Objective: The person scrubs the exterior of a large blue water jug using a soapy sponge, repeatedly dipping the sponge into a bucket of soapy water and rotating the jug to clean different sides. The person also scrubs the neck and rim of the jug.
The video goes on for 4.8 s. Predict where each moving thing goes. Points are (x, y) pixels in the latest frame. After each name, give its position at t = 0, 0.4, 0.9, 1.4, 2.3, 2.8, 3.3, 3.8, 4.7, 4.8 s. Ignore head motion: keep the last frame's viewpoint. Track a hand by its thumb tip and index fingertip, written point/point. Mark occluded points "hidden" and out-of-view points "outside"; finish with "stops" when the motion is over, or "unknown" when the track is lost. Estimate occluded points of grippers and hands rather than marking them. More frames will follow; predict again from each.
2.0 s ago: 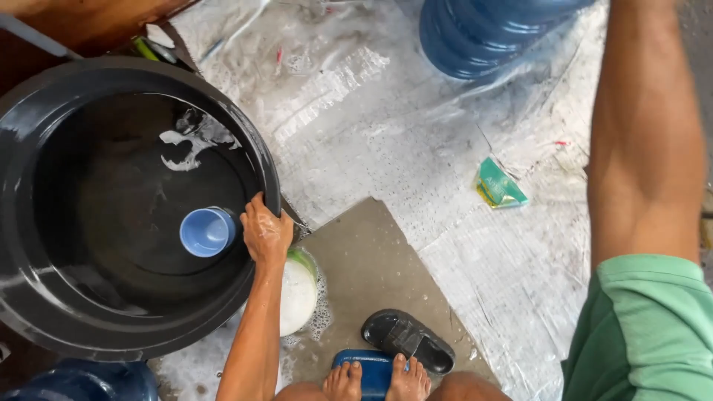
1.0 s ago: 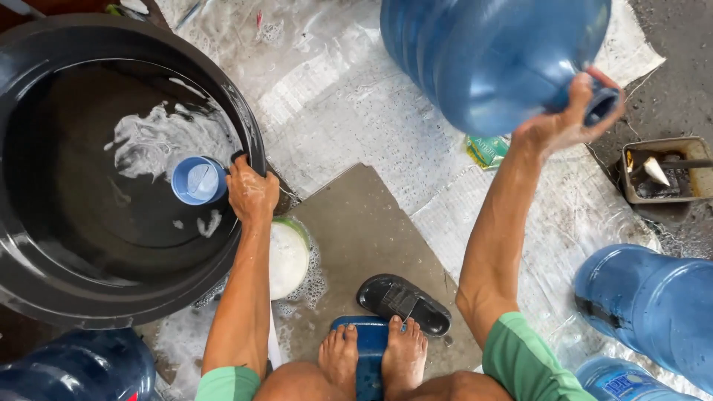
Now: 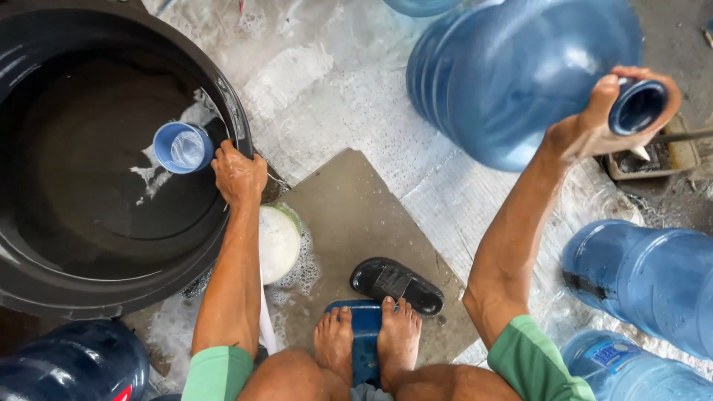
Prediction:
large blue water jug with blue and white label: (529, 80) (509, 88) (475, 141) (463, 202) hidden hidden hidden (456, 216) (446, 212) (445, 213)
large black plastic basin: (95, 162) (98, 167) (104, 178) (111, 237) (148, 261) stops
steel wool scouring sponge: (196, 286) (196, 286) (196, 286) (196, 286) (196, 286) (209, 277) (244, 286) (273, 266) (399, 227) (383, 217)
left hand: (252, 158)/(229, 145) (253, 158)/(231, 145) (257, 159)/(227, 146) (240, 221)/(232, 206) (237, 283)/(238, 269) (227, 285)/(209, 275) (256, 287)/(230, 267) (284, 256)/(279, 235) (413, 236)/(403, 211) (408, 226)/(400, 199)
right hand: (606, 87)/(636, 81) (606, 98)/(629, 96) (671, 179)/(694, 158) (630, 221)/(641, 200) unknown

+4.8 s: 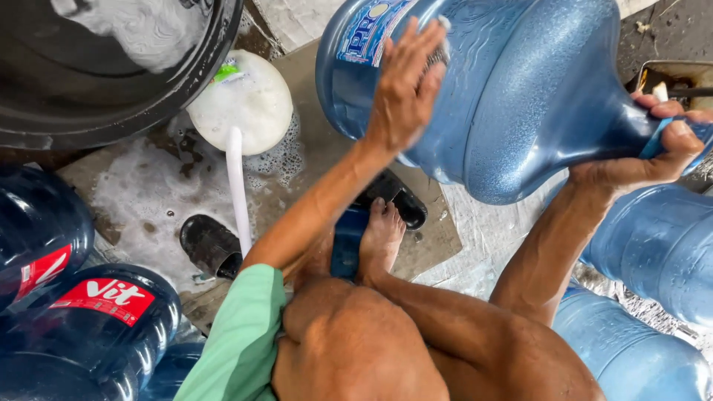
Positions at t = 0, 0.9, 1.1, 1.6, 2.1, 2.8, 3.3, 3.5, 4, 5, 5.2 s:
steel wool scouring sponge: (436, 49) (475, 58) (468, 68) (462, 77) (429, 138) (404, 110) (440, 89) (433, 101) (417, 140) (400, 140) (412, 122)
left hand: (448, 88)/(450, 46) (460, 100)/(476, 74) (457, 102)/(473, 76) (454, 111)/(467, 90) (447, 147)/(441, 115) (436, 98)/(435, 93) (458, 100)/(459, 96) (455, 101)/(459, 99) (452, 116)/(451, 115) (427, 106)/(431, 106) (421, 107)/(435, 103)
right hand: (673, 129)/(681, 121) (675, 128)/(687, 122) (677, 135)/(682, 126) (676, 135)/(695, 121) (674, 142)/(689, 129) (669, 145)/(695, 121) (669, 139)/(682, 130) (669, 140)/(678, 132) (673, 135)/(683, 129) (667, 151)/(674, 141) (666, 150)/(671, 142)

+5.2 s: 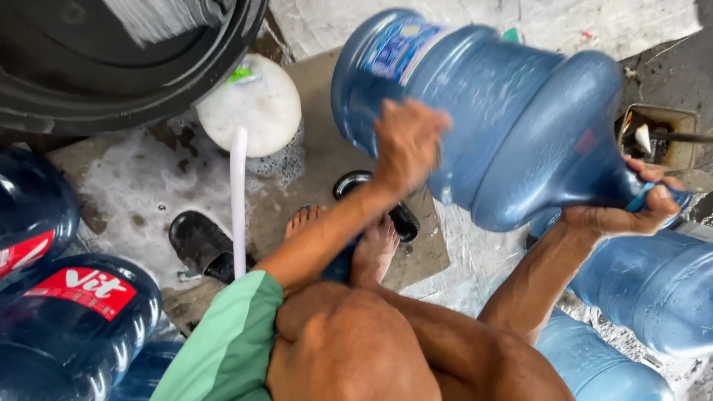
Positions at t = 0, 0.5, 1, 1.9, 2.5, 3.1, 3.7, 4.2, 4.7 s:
steel wool scouring sponge: (430, 143) (419, 149) (419, 138) (417, 137) (416, 134) (421, 105) (467, 37) (496, 86) (471, 95)
left hand: (435, 127)/(449, 126) (433, 135)/(436, 135) (437, 122)/(436, 127) (440, 121)/(440, 121) (426, 151)/(429, 109) (437, 117)/(413, 71) (471, 60)/(491, 29) (479, 75)/(498, 49) (459, 79)/(468, 68)
right hand: (660, 190)/(664, 183) (662, 190)/(656, 185) (666, 185)/(658, 185) (665, 182)/(665, 174) (667, 179)/(669, 173) (668, 173)/(682, 163) (658, 171)/(668, 161) (663, 171)/(670, 165) (653, 176)/(665, 165)

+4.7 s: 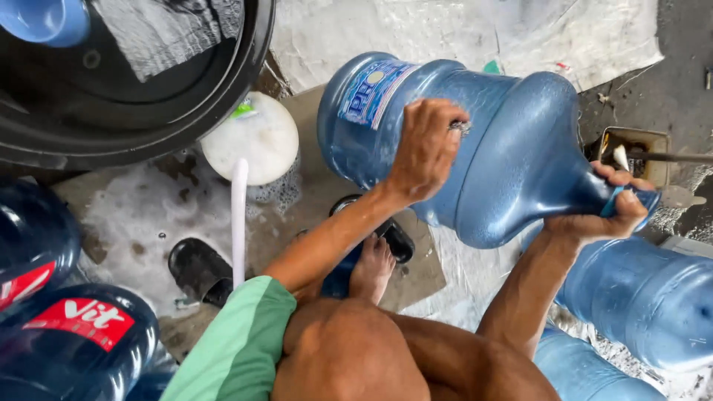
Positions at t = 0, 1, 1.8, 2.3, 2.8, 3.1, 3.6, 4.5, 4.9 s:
steel wool scouring sponge: (457, 126) (455, 68) (382, 131) (417, 146) (438, 153) (440, 175) (442, 157) (475, 108) (481, 110)
left hand: (445, 112)/(453, 103) (468, 82)/(474, 57) (391, 145)/(365, 103) (430, 154)/(421, 132) (439, 160)/(443, 140) (458, 184)/(452, 149) (452, 162)/(455, 142) (477, 134)/(482, 118) (495, 117)/(504, 102)
right hand: (626, 197)/(636, 186) (627, 198)/(639, 185) (645, 199)/(652, 184) (644, 197)/(652, 185) (640, 210)/(644, 200) (639, 210)/(646, 201) (635, 213)/(644, 202) (630, 212)/(636, 201) (628, 212)/(634, 203)

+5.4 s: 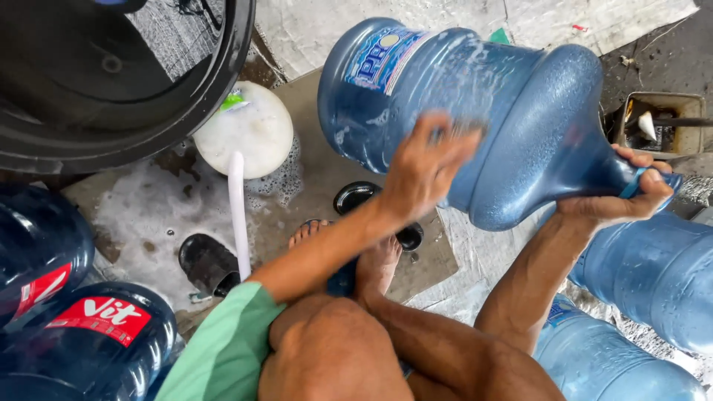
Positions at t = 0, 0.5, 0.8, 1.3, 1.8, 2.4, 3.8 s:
steel wool scouring sponge: (459, 134) (431, 117) (412, 94) (411, 83) (398, 93) (396, 151) (412, 98)
left hand: (469, 146)/(473, 132) (445, 131)/(452, 120) (442, 116)/(448, 108) (439, 104)/(440, 101) (419, 103)/(420, 101) (411, 158)/(411, 149) (420, 93)/(417, 93)
right hand: (650, 182)/(655, 172) (641, 191)/(646, 184) (636, 191)/(644, 188) (630, 188)/(633, 187) (634, 188)/(633, 183) (643, 188)/(646, 189) (633, 186)/(634, 183)

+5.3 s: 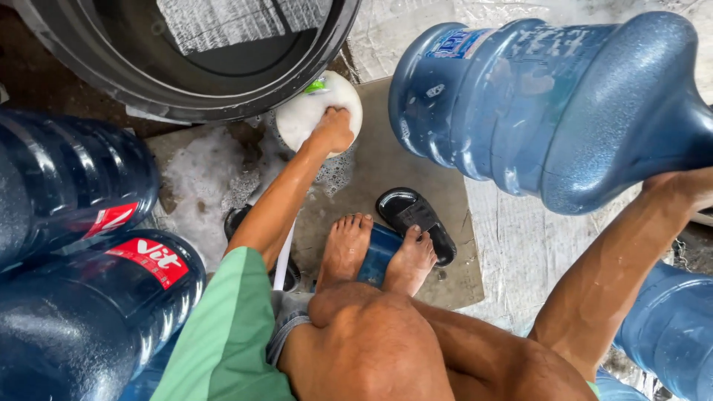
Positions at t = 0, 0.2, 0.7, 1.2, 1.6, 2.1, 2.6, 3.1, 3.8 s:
large blue water jug with blue and white label: (551, 106) (551, 111) (574, 105) (560, 104) (552, 100) (556, 97) (544, 85) (535, 98) (552, 106)
steel wool scouring sponge: (338, 114) (335, 112) (328, 109) hidden hidden hidden hidden (325, 101) (336, 84)
left hand: (340, 131)/(341, 125) (347, 124)/(342, 124) (344, 123)/(336, 110) (340, 126)/(342, 115) (328, 131)/(327, 124) (315, 125)/(308, 125) (328, 127)/(321, 120) (357, 122)/(341, 87) (361, 122)/(341, 98)
right hand: outside outside outside outside outside outside outside outside/(705, 38) outside/(702, 56)

